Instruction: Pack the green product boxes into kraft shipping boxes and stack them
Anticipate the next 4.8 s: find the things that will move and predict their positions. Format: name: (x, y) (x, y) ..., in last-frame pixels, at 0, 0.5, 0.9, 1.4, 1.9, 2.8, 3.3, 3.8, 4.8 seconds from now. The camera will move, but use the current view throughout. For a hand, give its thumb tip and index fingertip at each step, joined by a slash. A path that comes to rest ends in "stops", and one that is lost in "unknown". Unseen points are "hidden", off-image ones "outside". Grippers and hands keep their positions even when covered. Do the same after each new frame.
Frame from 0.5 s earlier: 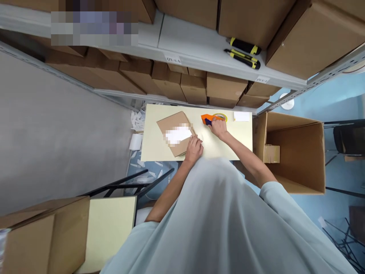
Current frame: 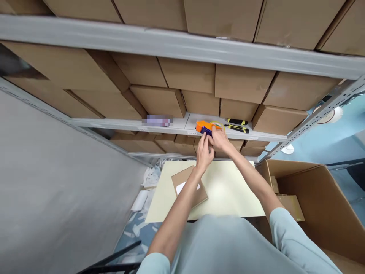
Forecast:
small sealed kraft shipping box: (188, 187) (188, 187) (188, 187) (189, 186) (189, 186) (194, 192) (201, 194) (212, 186) (215, 188)
left hand: (211, 147)/(209, 134) (208, 166)/(206, 155) (188, 200)/(178, 194) (190, 203)/(177, 199) (192, 201)/(178, 199) (204, 208)/(199, 206) (181, 183)/(181, 185) (198, 182)/(196, 180) (196, 190)/(201, 191)
right hand: (210, 135)/(212, 129) (209, 127)/(212, 120) (213, 184)/(216, 181) (208, 190)/(208, 189) (204, 189)/(203, 190) (202, 184)/(203, 183) (222, 179)/(220, 181) (229, 177)/(228, 176) (234, 186)/(233, 181)

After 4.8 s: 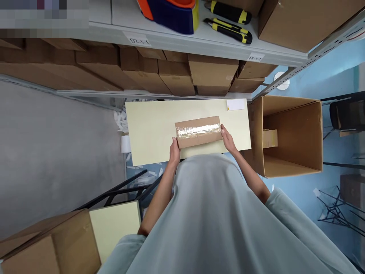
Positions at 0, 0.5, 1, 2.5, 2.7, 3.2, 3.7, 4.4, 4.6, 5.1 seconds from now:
white shipping label: (236, 104) (236, 104) (236, 104) (245, 104) (247, 105) (247, 109) (265, 116) (206, 127) (194, 134) (184, 129)
left hand: (174, 136)/(183, 136) (184, 135)/(185, 132) unknown
right hand: (222, 130)/(220, 124) (220, 123)/(217, 122) (224, 113)/(223, 113) (252, 106)/(248, 109) (255, 109)/(250, 112) (255, 114)/(250, 116) (266, 118)/(260, 121) (209, 126)/(208, 126) (197, 130)/(199, 133) (186, 129)/(191, 129)

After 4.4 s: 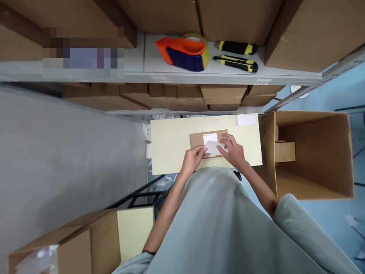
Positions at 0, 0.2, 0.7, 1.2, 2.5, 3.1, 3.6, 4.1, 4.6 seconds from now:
white shipping label: (214, 148) (200, 156) (187, 155) (196, 159) (202, 175) (196, 175) (191, 167) (198, 163) (206, 157)
label backing paper: hidden hidden hidden hidden hidden (186, 170) (65, 148) hidden hidden
left hand: (209, 147)/(208, 150) (194, 153)/(194, 155) (181, 172)/(185, 170) (188, 178)/(188, 175) (204, 178)/(202, 178) (175, 174)/(176, 174) (96, 152)/(100, 152) unknown
right hand: (217, 146)/(217, 146) (206, 151)/(208, 153) (195, 153)/(200, 151) (204, 157)/(208, 153) (200, 181)/(204, 174) (207, 167)/(211, 167) (199, 167)/(206, 167) (208, 166)/(212, 167) (207, 171)/(208, 174)

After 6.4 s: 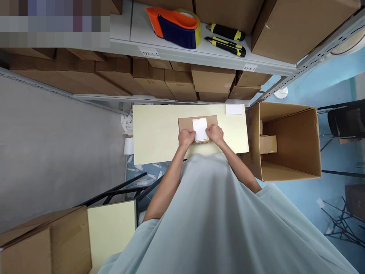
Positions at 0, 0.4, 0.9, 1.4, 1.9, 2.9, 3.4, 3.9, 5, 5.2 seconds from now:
small sealed kraft shipping box: (198, 129) (198, 129) (198, 129) (198, 129) (198, 129) (203, 146) (249, 168) (286, 172) (285, 129) (283, 126)
white shipping label: (200, 129) (200, 129) (200, 130) (200, 129) (200, 130) (209, 140) (253, 161) (286, 164) hidden hidden
left hand: (193, 133)/(194, 136) (194, 133)/(194, 135) (199, 135)/(197, 123) (198, 137)/(196, 124) (201, 136)/(200, 125) (189, 151)/(186, 139) (229, 166)/(227, 152) (272, 166)/(266, 153) (279, 127)/(280, 120) (279, 124)/(281, 118)
right hand: (208, 130)/(207, 133) (208, 130)/(207, 133) (202, 130)/(202, 120) (203, 133)/(202, 122) (203, 130)/(205, 119) (212, 157)/(215, 153) (250, 186)/(254, 175) (277, 188)/(283, 179) (280, 138)/(277, 139) (276, 135)/(273, 135)

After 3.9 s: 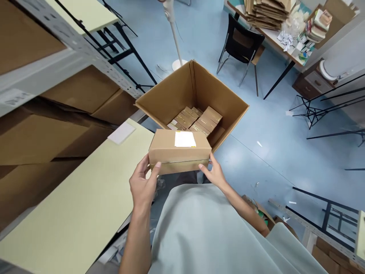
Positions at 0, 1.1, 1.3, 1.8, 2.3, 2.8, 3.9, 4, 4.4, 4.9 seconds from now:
small sealed kraft shipping box: (180, 151) (194, 95) (194, 93) (192, 96) (191, 102) (191, 101) (193, 104) (193, 104) (193, 104) hidden
left hand: (159, 162)/(150, 152) (189, 99)/(185, 93) (190, 95)/(188, 88) (189, 92)/(186, 92) (194, 108)/(190, 103) (202, 126)/(200, 122) (185, 128)/(190, 128) (185, 131)/(191, 130) (173, 188)/(178, 183) outside
right hand: (199, 165)/(204, 149) (202, 107)/(203, 109) (201, 105)/(202, 107) unknown

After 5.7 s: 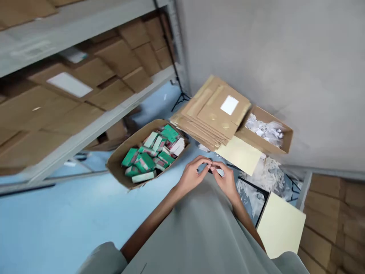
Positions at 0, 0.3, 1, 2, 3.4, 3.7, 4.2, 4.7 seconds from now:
green product box: (145, 162) (145, 162) (145, 162) (138, 163) (131, 161) (186, 186) outside outside
left hand: (210, 165)/(212, 166) (188, 161)/(192, 160) (111, 176)/(114, 173) (139, 172)/(142, 173) (123, 176)/(128, 173) (174, 191)/(178, 193) (246, 245)/(250, 255) outside
right hand: (211, 168)/(209, 165) (191, 161)/(190, 162) (118, 176)/(118, 176) (135, 157)/(133, 155) (130, 163)/(129, 147) (177, 203)/(182, 186) outside outside

